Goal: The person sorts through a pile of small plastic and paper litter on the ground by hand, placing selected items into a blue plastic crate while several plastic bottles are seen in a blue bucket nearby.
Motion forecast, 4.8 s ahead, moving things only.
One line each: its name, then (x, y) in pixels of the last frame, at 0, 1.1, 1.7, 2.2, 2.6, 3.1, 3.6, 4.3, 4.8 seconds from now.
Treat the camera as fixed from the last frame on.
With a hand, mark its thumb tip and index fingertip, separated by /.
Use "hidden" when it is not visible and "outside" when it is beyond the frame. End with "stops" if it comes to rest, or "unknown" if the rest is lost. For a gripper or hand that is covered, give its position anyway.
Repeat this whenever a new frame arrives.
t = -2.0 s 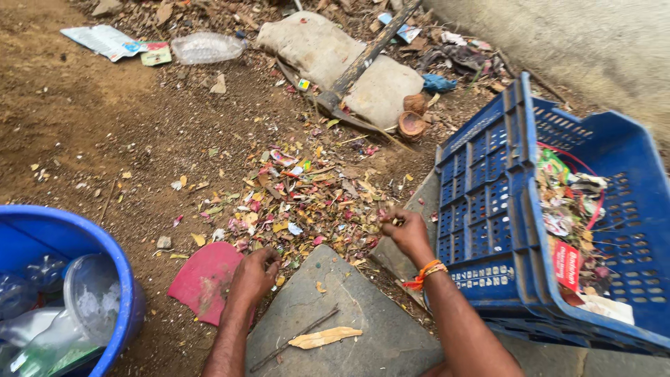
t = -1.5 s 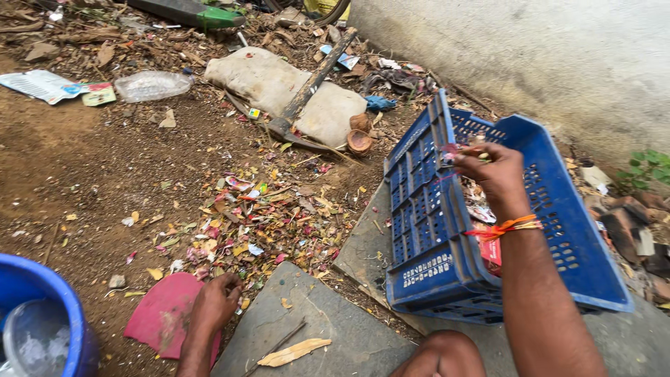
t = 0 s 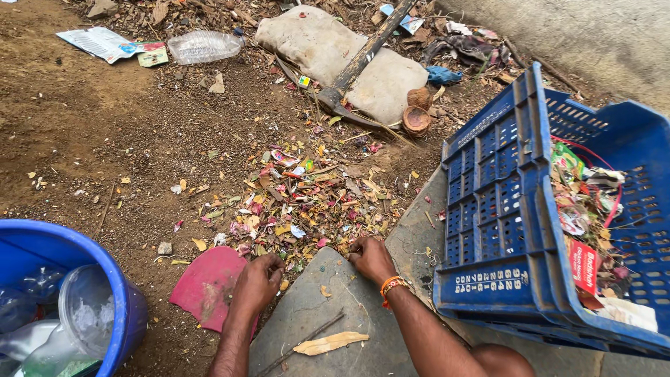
pinch of small litter scraps: hidden (367, 226) (353, 247) (359, 245) (381, 218) (561, 165) hidden hidden hidden
right hand: (353, 256)/(353, 253) (366, 236)/(367, 225) (354, 257)/(359, 235) (366, 249)/(359, 246) (379, 222)/(380, 220) (554, 166)/(559, 164) (565, 172)/(569, 166) (344, 244)/(355, 246) (356, 243)/(355, 234)

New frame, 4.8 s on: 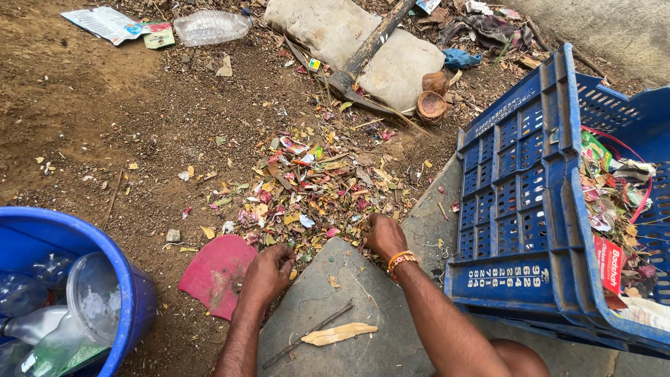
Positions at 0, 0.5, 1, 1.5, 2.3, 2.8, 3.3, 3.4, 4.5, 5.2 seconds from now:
pinch of dry twig and leaf bits: hidden (357, 233) (375, 224) (535, 165) hidden hidden hidden hidden hidden hidden
left hand: (292, 264)/(292, 259) (291, 262)/(291, 259) (289, 262)/(290, 257) (286, 261)/(287, 255) (283, 261)/(284, 256) (300, 259)/(300, 254) (368, 194)/(373, 188) (362, 186)/(372, 175) (363, 214)/(382, 194) (360, 189)/(362, 181)
right hand: (369, 236)/(368, 227) (361, 247)/(362, 227) (374, 233)/(373, 228) (553, 164)/(555, 158) (530, 188)/(532, 182) (361, 287)/(361, 283) (360, 294)/(353, 286) (362, 294)/(352, 283) (389, 240)/(387, 239) (381, 245)/(380, 242)

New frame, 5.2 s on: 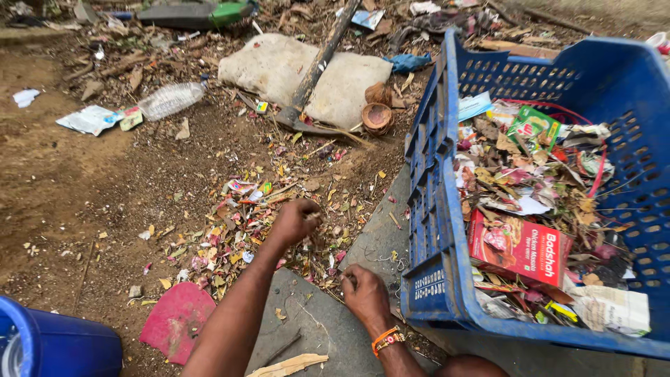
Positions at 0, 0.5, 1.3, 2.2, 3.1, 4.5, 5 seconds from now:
handful of dry leaf scraps: (313, 217) (430, 132) hidden hidden hidden hidden hidden
handful of dry leaf scraps: hidden hidden hidden hidden hidden (325, 175) (511, 216)
left hand: (318, 221)/(321, 212) (435, 148)/(433, 136) (377, 172)/(378, 166) (325, 234)/(339, 223) (321, 252)/(341, 229) (334, 189)/(337, 184) (507, 226)/(525, 215)
right hand: (344, 278)/(345, 274) (337, 292)/(338, 289) (343, 289)/(342, 285) (358, 268)/(359, 267) (356, 270)/(357, 268) (352, 274)/(354, 272) (355, 279)/(358, 274)

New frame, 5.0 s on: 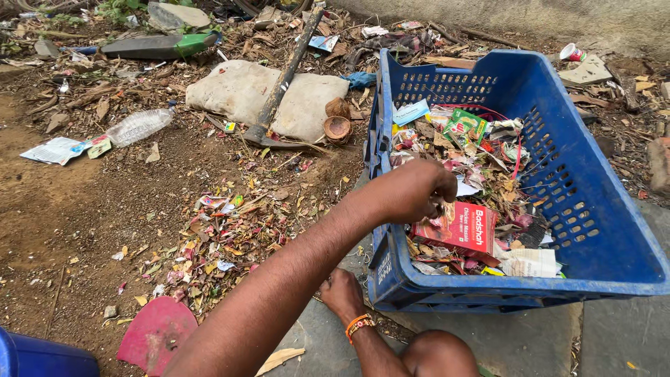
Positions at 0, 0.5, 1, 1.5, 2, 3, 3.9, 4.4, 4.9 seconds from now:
pinch of small litter scraps: hidden hidden hidden (310, 237) (301, 241) (292, 259) (304, 229) (407, 109) (466, 135)
left hand: (435, 210)/(447, 199) (268, 224)/(277, 214) (210, 302)/(211, 296) (206, 296)/(210, 290) (209, 296)/(212, 289) (212, 297)/(215, 289) (213, 295)/(217, 289) (219, 293)/(222, 285) (223, 293)/(226, 286)
right hand: (323, 280)/(326, 276) (325, 278)/(324, 275) (315, 262)/(312, 252) (313, 243)/(309, 238) (300, 248)/(306, 232) (291, 268)/(285, 247) (304, 227)/(306, 217) (406, 115)/(410, 100) (459, 144)/(467, 121)

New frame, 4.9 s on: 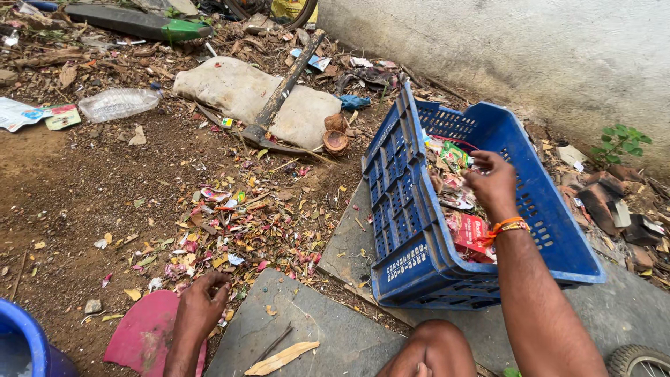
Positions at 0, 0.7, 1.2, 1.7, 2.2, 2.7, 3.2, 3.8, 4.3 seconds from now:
pinch of paper and leaf scraps: hidden hidden hidden (304, 242) (291, 251) (289, 257) (301, 249) (344, 173) (482, 163)
right hand: (466, 171)/(472, 155) (317, 267)/(308, 253) (300, 272)/(302, 248) (306, 253)/(309, 248) (296, 258)/(293, 250) (292, 266)/(293, 252) (300, 258)/(301, 248) (351, 179)/(351, 171) (481, 173)/(483, 168)

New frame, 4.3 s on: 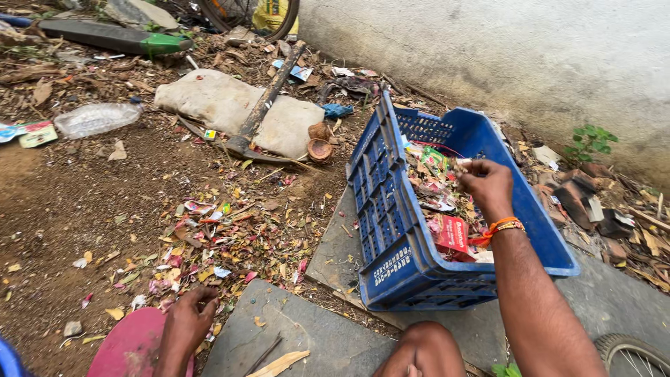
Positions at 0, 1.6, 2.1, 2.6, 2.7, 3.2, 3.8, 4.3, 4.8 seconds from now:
bunch of white scraps and twigs: hidden hidden (278, 274) (276, 259) (280, 257) (274, 270) (274, 266) (307, 224) (403, 158)
left hand: (215, 301)/(214, 295) outside (153, 300)/(140, 294) (161, 298)/(152, 292) (162, 298)/(153, 291) (167, 299)/(158, 292) (177, 304)/(167, 295) stops
right hand: (460, 174)/(462, 169) (291, 264)/(290, 258) (276, 281)/(282, 264) (281, 252)/(276, 246) (280, 256)/(277, 240) (275, 283)/(276, 255) (283, 271)/(277, 262) (303, 232)/(302, 223) (396, 165)/(397, 156)

